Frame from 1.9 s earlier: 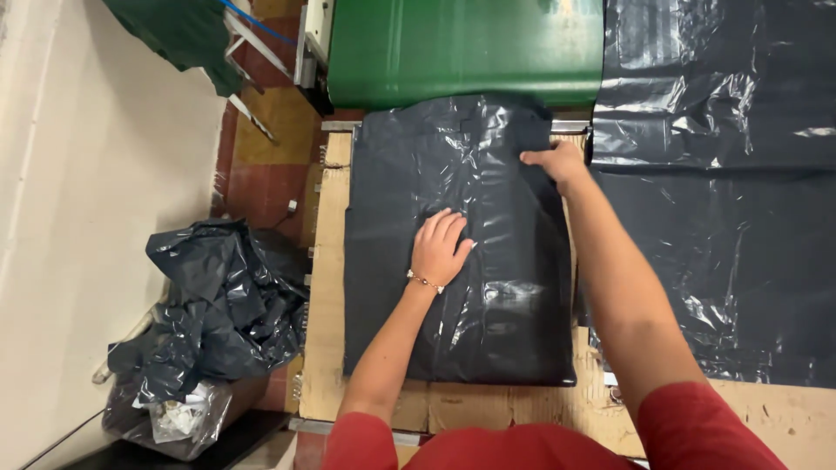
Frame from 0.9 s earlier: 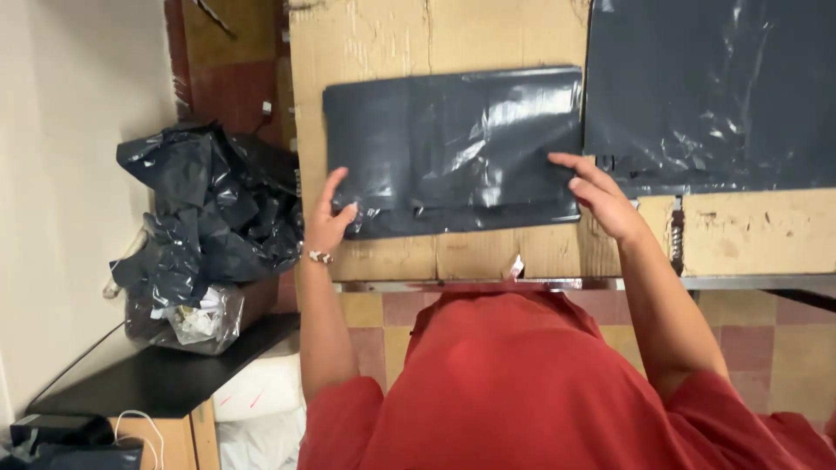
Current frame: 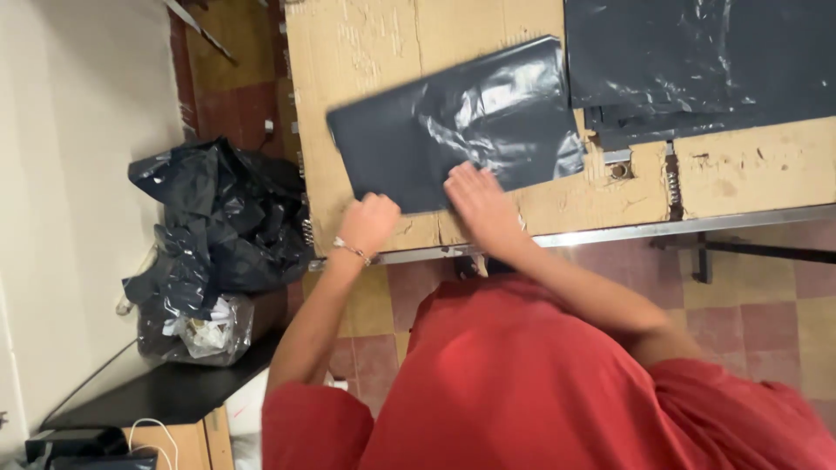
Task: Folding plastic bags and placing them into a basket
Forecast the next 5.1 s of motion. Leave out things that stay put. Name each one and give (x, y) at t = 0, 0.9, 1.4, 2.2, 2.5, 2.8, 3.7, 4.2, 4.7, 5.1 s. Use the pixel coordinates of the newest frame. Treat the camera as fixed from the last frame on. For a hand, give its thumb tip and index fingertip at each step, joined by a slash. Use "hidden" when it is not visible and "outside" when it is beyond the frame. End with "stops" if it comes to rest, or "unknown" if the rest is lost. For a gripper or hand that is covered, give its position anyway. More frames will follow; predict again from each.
black plastic bag: (455, 127) (497, 156) (487, 145) stops
black plastic bag: (699, 63) (699, 63) (685, 5) outside outside outside (806, 95) (644, 44) stops
left hand: (394, 215)/(390, 221) (433, 162)/(410, 156) (583, 100)/(560, 73) (681, 120)/(669, 71) (686, 136)/(670, 78) (677, 137)/(662, 79) outside outside outside (685, 3)/outside
right hand: (466, 208)/(452, 181) (546, 181)/(537, 191) (810, 65)/outside (804, 58)/outside (800, 65)/(833, 61) outside outside outside outside outside

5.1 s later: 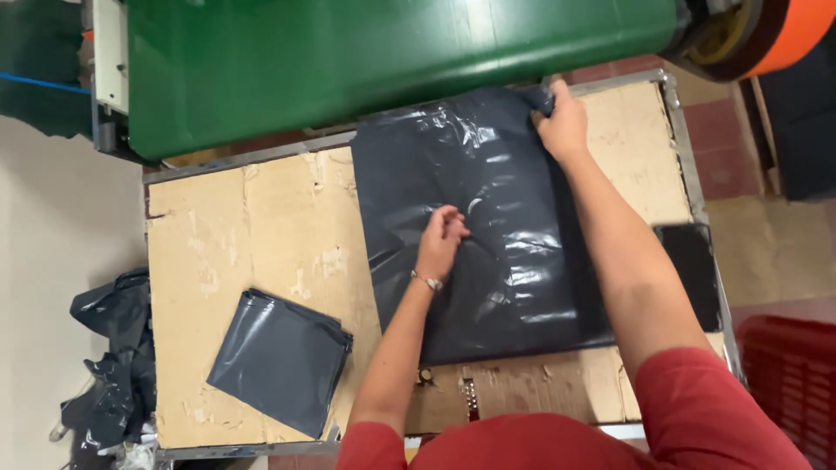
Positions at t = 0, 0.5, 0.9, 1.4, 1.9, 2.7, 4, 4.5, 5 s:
black plastic bag: (473, 228) (480, 297) (475, 300) (523, 332) (548, 306) (252, 375) outside outside hidden
left hand: (458, 225)/(456, 210) (365, 237)/(381, 235) (431, 369)/(424, 347) (498, 322)/(505, 341) (505, 281)/(483, 262) (228, 344)/(207, 349) (467, 404)/(471, 390) (304, 242)/(309, 238) (205, 171)/(249, 163)
right hand: (535, 117)/(549, 101) (580, 320)/(573, 324) (573, 358)/(561, 323) (532, 398)/(518, 388) (585, 349)/(571, 347) (332, 366)/(340, 358) outside (814, 450)/(789, 452) (449, 123)/(441, 132)

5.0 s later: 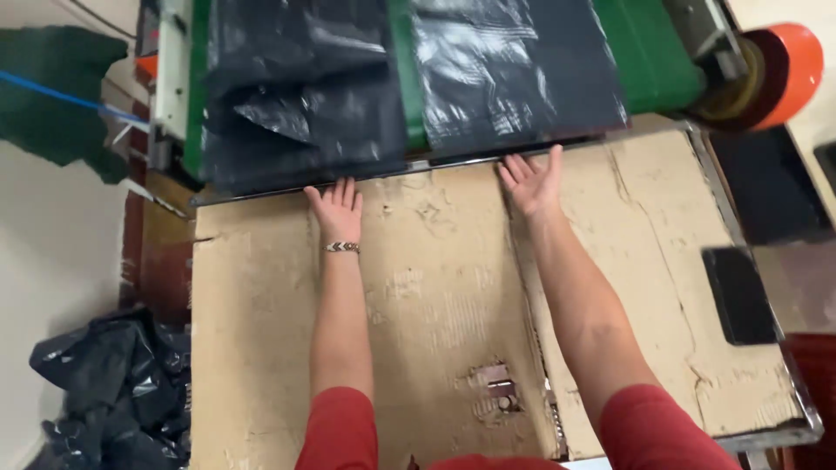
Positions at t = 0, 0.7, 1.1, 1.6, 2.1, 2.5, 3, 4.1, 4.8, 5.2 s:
black plastic bag: (303, 85) (318, 329) (325, 372) (326, 351) (327, 324) (310, 339) (302, 351) (274, 359) outside (330, 302)
left hand: (305, 183)/(333, 181) (323, 438)/(321, 431) (339, 469)/(326, 443) (344, 459)/(341, 448) (327, 329)/(319, 304) (329, 462)/(330, 458) outside/(352, 463) outside outside (236, 287)/(233, 288)
right hand: (559, 142)/(527, 157) (500, 385)/(465, 399) (438, 388)/(438, 370) (432, 388)/(435, 393) (437, 403)/(442, 407) (438, 406)/(441, 408) (431, 419)/(436, 420) (386, 426)/(378, 411) (443, 422)/(440, 397) (397, 203)/(409, 201)

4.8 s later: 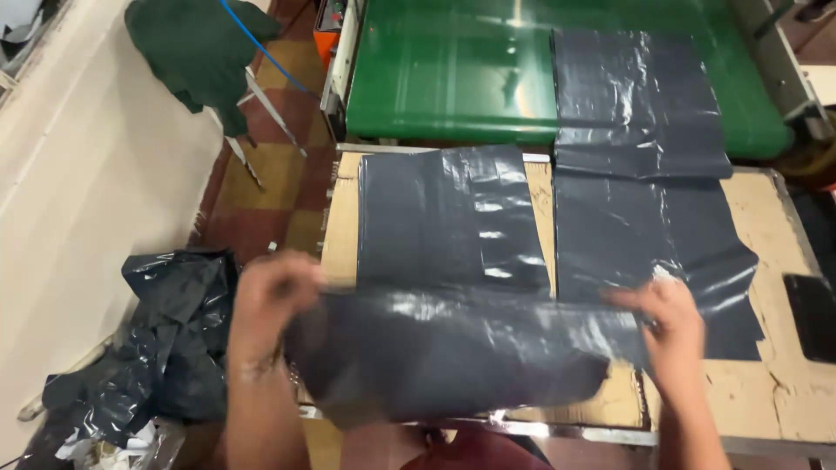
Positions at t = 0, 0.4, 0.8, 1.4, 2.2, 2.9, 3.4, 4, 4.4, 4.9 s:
black plastic bag: (455, 294) (452, 258) (453, 256) (456, 270) (451, 305) (481, 329) (420, 328) stops
black plastic bag: (647, 189) (647, 189) (647, 189) (647, 189) (647, 189) (647, 189) (634, 243) (595, 240) (601, 225) (622, 322)
left hand: (312, 299)/(331, 297) (367, 226)/(361, 228) (407, 229)/(397, 207) (374, 213)/(411, 222) (400, 375)/(391, 351) (421, 287)/(438, 316) (391, 296)/(376, 287) (664, 360)/(657, 310) (635, 359)/(631, 307) outside
right hand: (613, 314)/(606, 300) (518, 186)/(527, 187) (503, 183)/(517, 155) (521, 213)/(525, 203) (532, 368)/(518, 325) (516, 377)/(510, 384) (676, 339)/(670, 332) (754, 254)/(765, 231) (759, 284)/(754, 265) outside

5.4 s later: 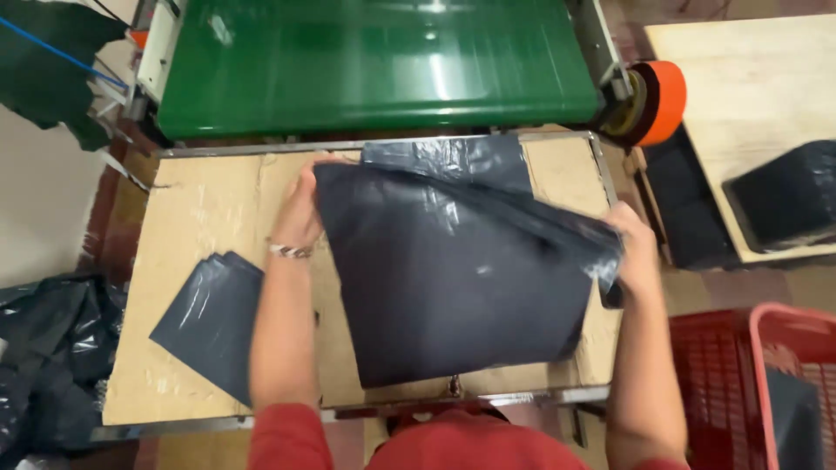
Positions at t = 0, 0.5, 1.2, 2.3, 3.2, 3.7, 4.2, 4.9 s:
black plastic bag: (213, 322) (213, 322) (213, 322) (213, 322) (213, 322) (213, 322) (255, 321) hidden
black plastic bag: (464, 268) (447, 265) (456, 261) (457, 292) (505, 328) (589, 335) (501, 326) (348, 296)
left hand: (325, 188)/(346, 172) (372, 216)/(362, 220) (472, 261)/(464, 237) (409, 336)/(401, 314) (467, 285)/(450, 282) (468, 328)/(455, 320) (176, 310)/(172, 308) (176, 320)/(167, 317)
right hand: (589, 233)/(590, 231) (512, 185)/(523, 178) (502, 163)/(523, 173) (542, 333)/(528, 307) (539, 351)/(525, 350) (528, 325)/(526, 312) (420, 339)/(426, 343) (273, 345)/(279, 336)

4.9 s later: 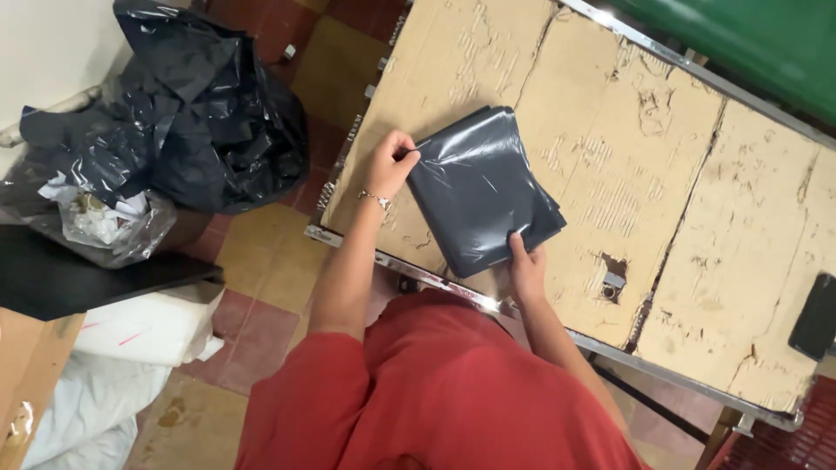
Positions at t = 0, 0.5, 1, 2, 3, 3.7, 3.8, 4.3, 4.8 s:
black plastic bag: (483, 189) (487, 184) (529, 227) outside hidden hidden hidden hidden hidden
black plastic bag: hidden hidden hidden hidden outside (582, 115) (582, 175) (527, 149) (512, 120)
black plastic bag: hidden hidden hidden hidden outside (730, 147) (724, 139) stops
left hand: (420, 155)/(413, 147) (480, 175)/(464, 131) (520, 186)/(512, 161) (641, 259)/(643, 253) outside (457, 246)/(454, 214) (452, 286)/(428, 265) (556, 89)/(547, 50) (392, 195)/(379, 196)
right hand: (513, 232)/(515, 224) (442, 275)/(442, 234) (556, 253)/(600, 211) outside (795, 83)/(730, 102) (589, 271)/(629, 236) (591, 272)/(632, 238) (587, 210)/(587, 208) (563, 231)/(571, 227)

